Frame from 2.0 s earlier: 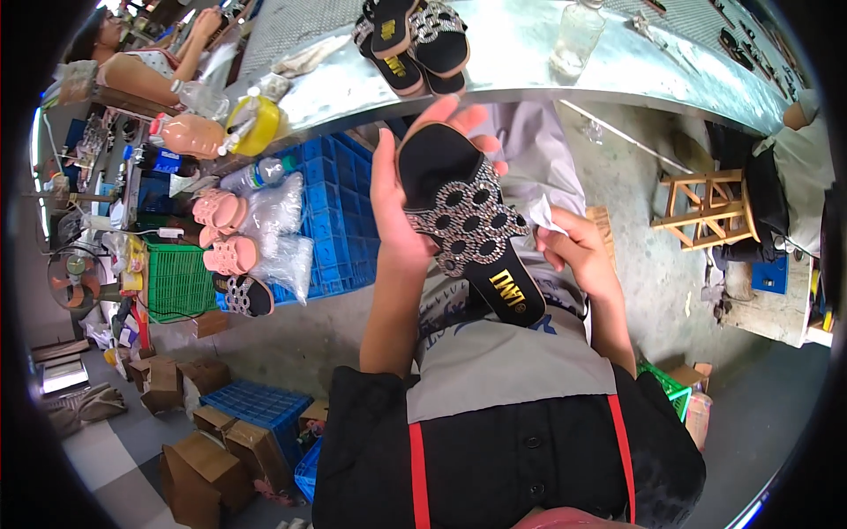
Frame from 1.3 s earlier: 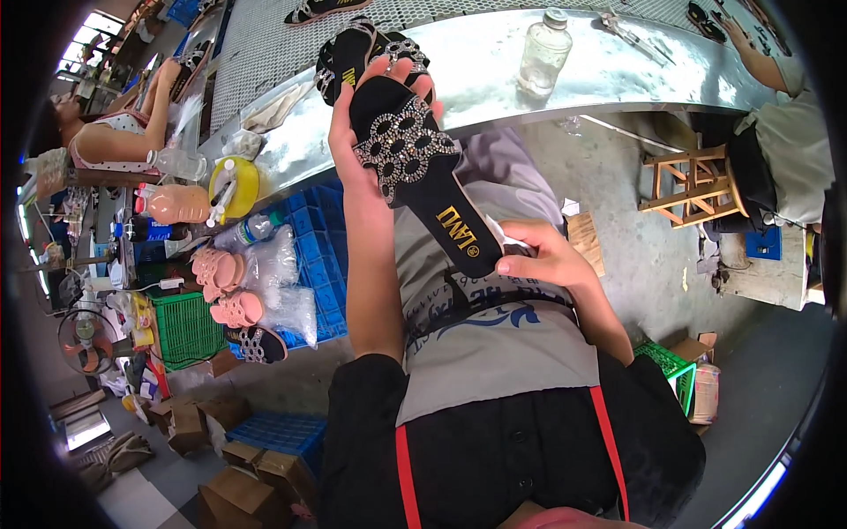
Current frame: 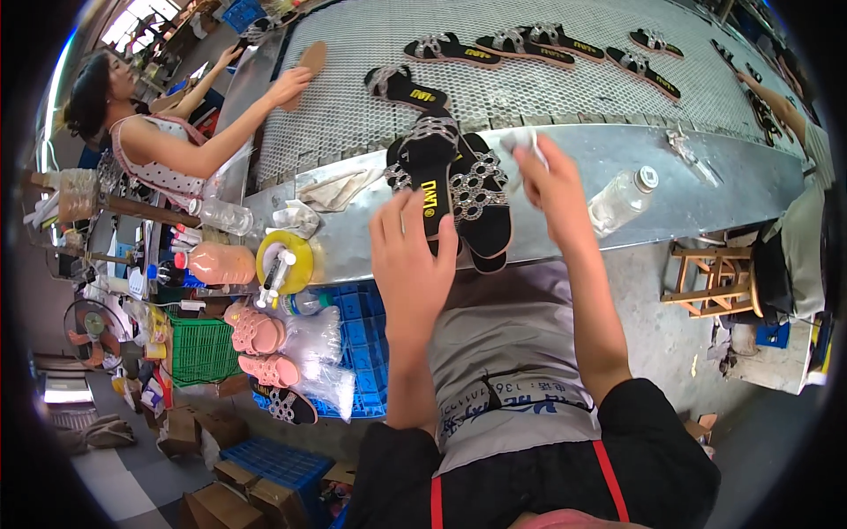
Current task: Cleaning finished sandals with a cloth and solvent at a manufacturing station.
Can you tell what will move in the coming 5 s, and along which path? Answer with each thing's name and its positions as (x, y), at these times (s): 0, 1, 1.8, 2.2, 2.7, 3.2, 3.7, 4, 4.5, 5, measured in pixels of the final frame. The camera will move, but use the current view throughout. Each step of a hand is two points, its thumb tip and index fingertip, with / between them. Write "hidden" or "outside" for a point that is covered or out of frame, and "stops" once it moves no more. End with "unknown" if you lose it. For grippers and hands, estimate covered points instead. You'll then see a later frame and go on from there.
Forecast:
black rhinestone sandal: (430, 179) (443, 160) (443, 160) (443, 160) (422, 169) (510, 328) (534, 329) (537, 329) (541, 329) (547, 334)
clear solvent bottle: (622, 201) (595, 311) (703, 195) (693, 177) stops
small white cloth: (524, 143) (643, 285) (736, 272) (675, 292) (603, 307) (595, 305) (592, 301) (560, 311) (566, 311) (572, 341)
left hand: (442, 221)/(428, 199) (601, 340)/(594, 301) (707, 229)/(702, 170) (673, 199)/(668, 146) (431, 128)/(395, 109) (500, 328)/(508, 255) (528, 309)/(537, 284) (531, 307)/(541, 281) (559, 310)/(536, 274) (569, 332)/(540, 274)
right hand: (519, 150)/(510, 150) (632, 291)/(625, 294) (734, 274)/(733, 252) (680, 287)/(672, 273) (599, 306)/(587, 308) (593, 305)/(578, 300) (586, 310)/(577, 300) (561, 327)/(555, 306) (568, 342)/(566, 328) (575, 365)/(570, 348)

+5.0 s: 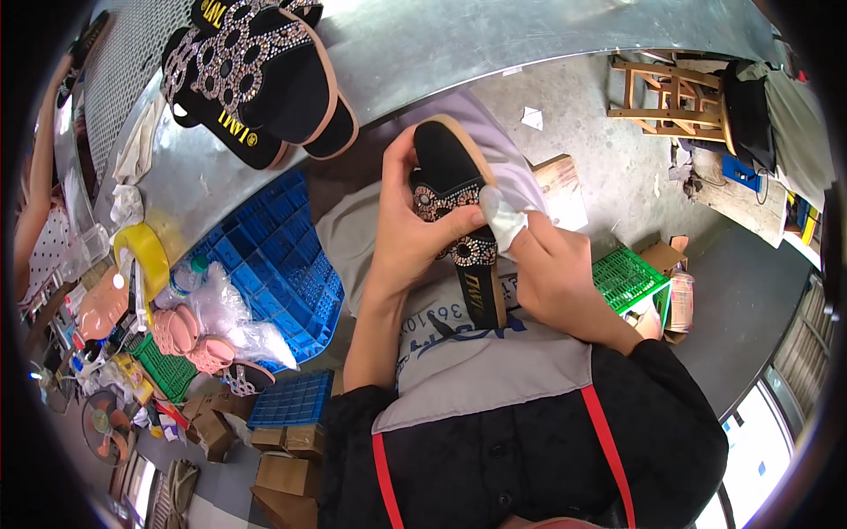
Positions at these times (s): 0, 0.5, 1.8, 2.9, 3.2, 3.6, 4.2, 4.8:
black rhinestone sandal: (458, 220) (446, 232) (419, 247) (431, 231) (437, 235) (532, 229) hidden hidden
black rhinestone sandal: (269, 69) (269, 69) (269, 69) (269, 69) (269, 69) (269, 69) (269, 69) (252, 52)
small white cloth: (502, 216) (473, 207) (539, 171) (479, 250) (550, 199) (600, 158) (580, 145) (513, 119)
left hand: (491, 211)/(422, 125) (479, 234)/(400, 134) (335, 143)/(405, 110) (385, 149)/(414, 122) (374, 192)/(449, 172) (512, 292)/(512, 243) unknown
right hand: (516, 248)/(500, 230) (505, 247)/(482, 230) (535, 184)/(511, 161) (512, 273)/(499, 263) (547, 211)/(535, 214) (589, 170)/(580, 156) (586, 158)/(576, 143) (519, 132)/(504, 131)

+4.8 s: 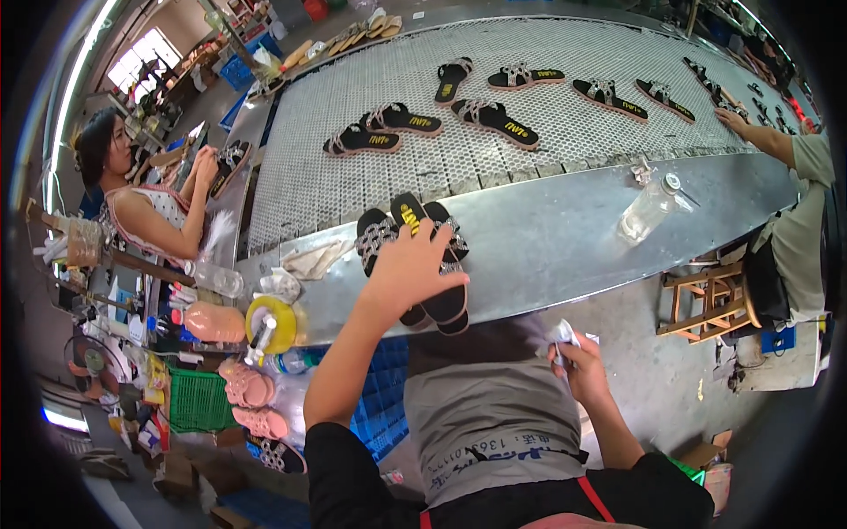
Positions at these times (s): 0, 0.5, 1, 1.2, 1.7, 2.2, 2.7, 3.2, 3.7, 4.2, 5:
black rhinestone sandal: (430, 258) (457, 304) (582, 425) (557, 403) (522, 401) (507, 406) (503, 411) (518, 383) (527, 270) (527, 282) (531, 295)
small white cloth: (561, 337) (595, 349) (661, 349) (581, 310) (569, 355) (586, 382) (550, 404) (574, 390) (574, 393) (542, 350) (538, 346)
left hand: (465, 276)/(441, 229) (499, 355)/(442, 307) (527, 433)/(533, 418) (516, 393)/(539, 338) (494, 345)/(512, 329) (489, 348)/(511, 324) (486, 363)/(503, 337) (536, 368)/(521, 304) (544, 234)/(535, 201) (543, 253)/(536, 222) (546, 252)/(538, 222)
right hand: (563, 347)/(554, 345) (585, 363)/(572, 350) (653, 361)/(647, 344) (579, 329)/(562, 319) (563, 361)/(552, 347) (580, 387)/(568, 372) (548, 411)/(533, 401) (568, 401)/(555, 389) (570, 396)/(559, 392) (548, 367)/(537, 356) (552, 364)/(541, 357)

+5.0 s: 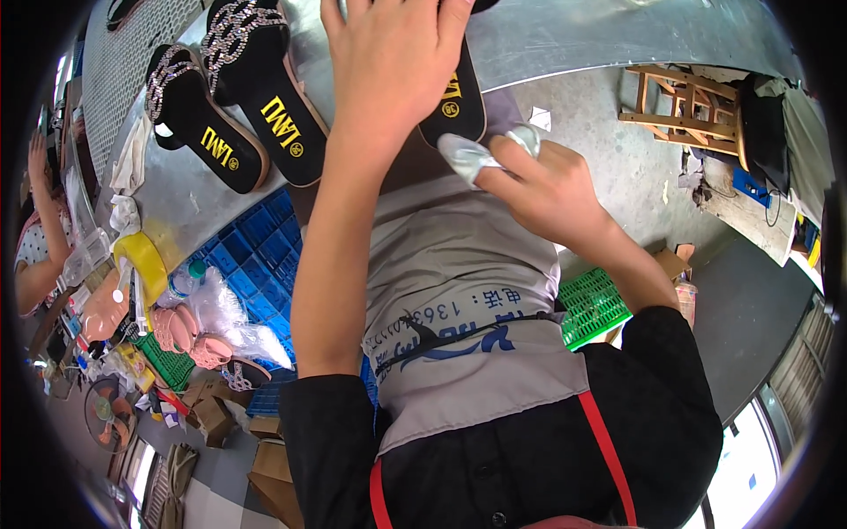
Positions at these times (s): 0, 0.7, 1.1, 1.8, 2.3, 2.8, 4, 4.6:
black rhinestone sandal: (447, 73) (448, 62) (448, 56) (488, 7) outside outside outside (482, 6)
small white cloth: (474, 155) (529, 138) (520, 144) (575, 179) (542, 253) (504, 237) (566, 182) (582, 48)
right hand: (502, 182)/(481, 175) (542, 186)/(518, 165) (532, 187)/(512, 160) (570, 184)/(558, 163) (539, 241)/(512, 231) (532, 243)/(506, 228) (584, 142)/(563, 111) (583, 91)/(586, 69)

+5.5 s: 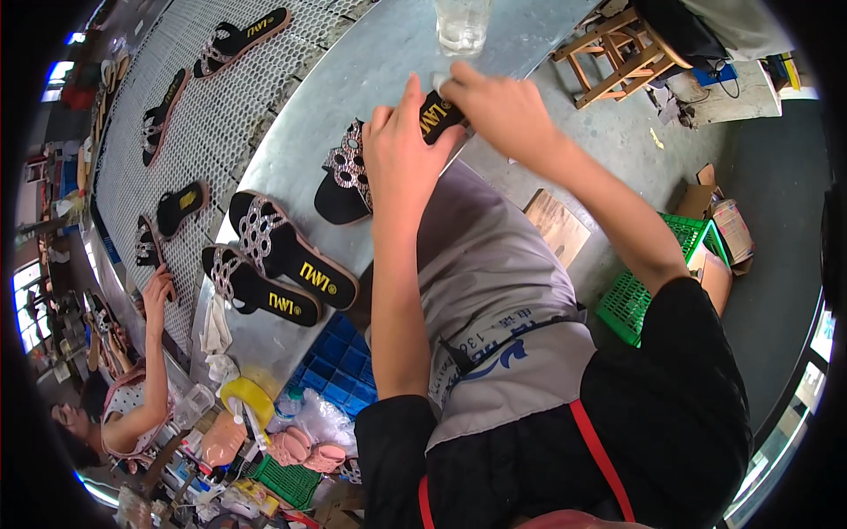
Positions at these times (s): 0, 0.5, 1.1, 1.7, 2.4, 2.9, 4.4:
black rhinestone sandal: (386, 156) (390, 152) (396, 148) (381, 160) (381, 160) (381, 160) (506, 216)
black rhinestone sandal: (181, 208) (181, 208) (181, 208) (188, 220) (413, 331) (433, 356) (301, 178)
small white cloth: (443, 86) (466, 134) (483, 128) (479, 118) hidden hidden (529, 256)
left hand: (455, 130)/(414, 78) (432, 160)/(397, 101) (448, 154)/(412, 110) (210, 215)/(206, 181) (500, 361)/(511, 330) (518, 374)/(520, 345) (329, 228)/(350, 194)
right hand: (471, 109)/(463, 99) (496, 168)/(474, 143) (504, 164)/(481, 137) (502, 145)/(479, 120) (431, 283)/(408, 278) (457, 320)/(422, 310) (540, 253)/(517, 253)

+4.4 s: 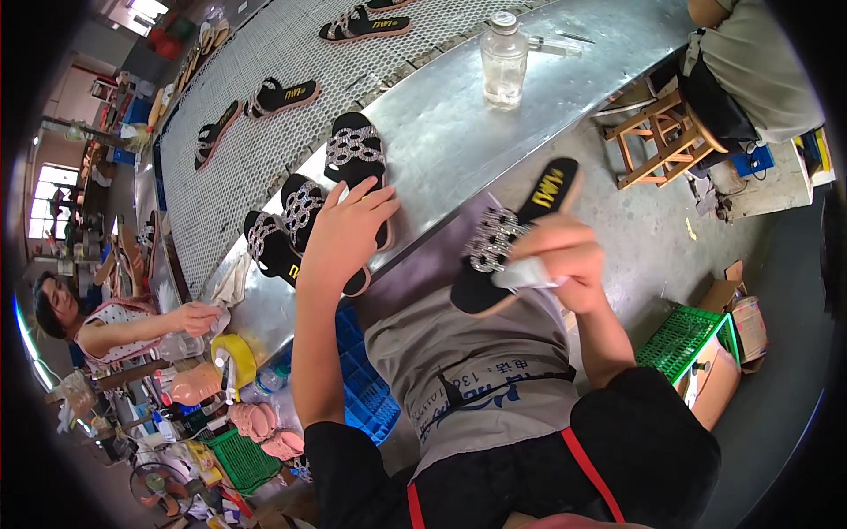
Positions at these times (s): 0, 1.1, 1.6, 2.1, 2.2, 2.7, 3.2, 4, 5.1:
black rhinestone sandal: (513, 238) (433, 145) (424, 153) (424, 153) (424, 153) (430, 151) (449, 212) (448, 229) (446, 228)
clear solvent bottle: (503, 62) (514, 62) (609, 49) (526, 54) (524, 53) (494, 68) stops
small white cloth: (525, 275) (547, 25) (561, 14) (573, 4) (563, 5) (578, 26) (510, 190) (518, 222) (487, 180)
left hand: (367, 223)/(393, 201) (443, 176)/(426, 142) (387, 306)/(381, 286) (375, 212)/(373, 188) (350, 175)/(351, 152) (413, 132)/(409, 115) (470, 236)/(457, 182) (451, 260)/(454, 200) (453, 256)/(455, 198)
right hand: (534, 272)/(517, 272) (523, 37)/(536, 26) (616, 73)/(611, 68) (554, 12)/outside (541, 21)/outside (555, 46)/(558, 35) (522, 214)/(505, 191) (531, 239)/(515, 225) (517, 205)/(495, 191)

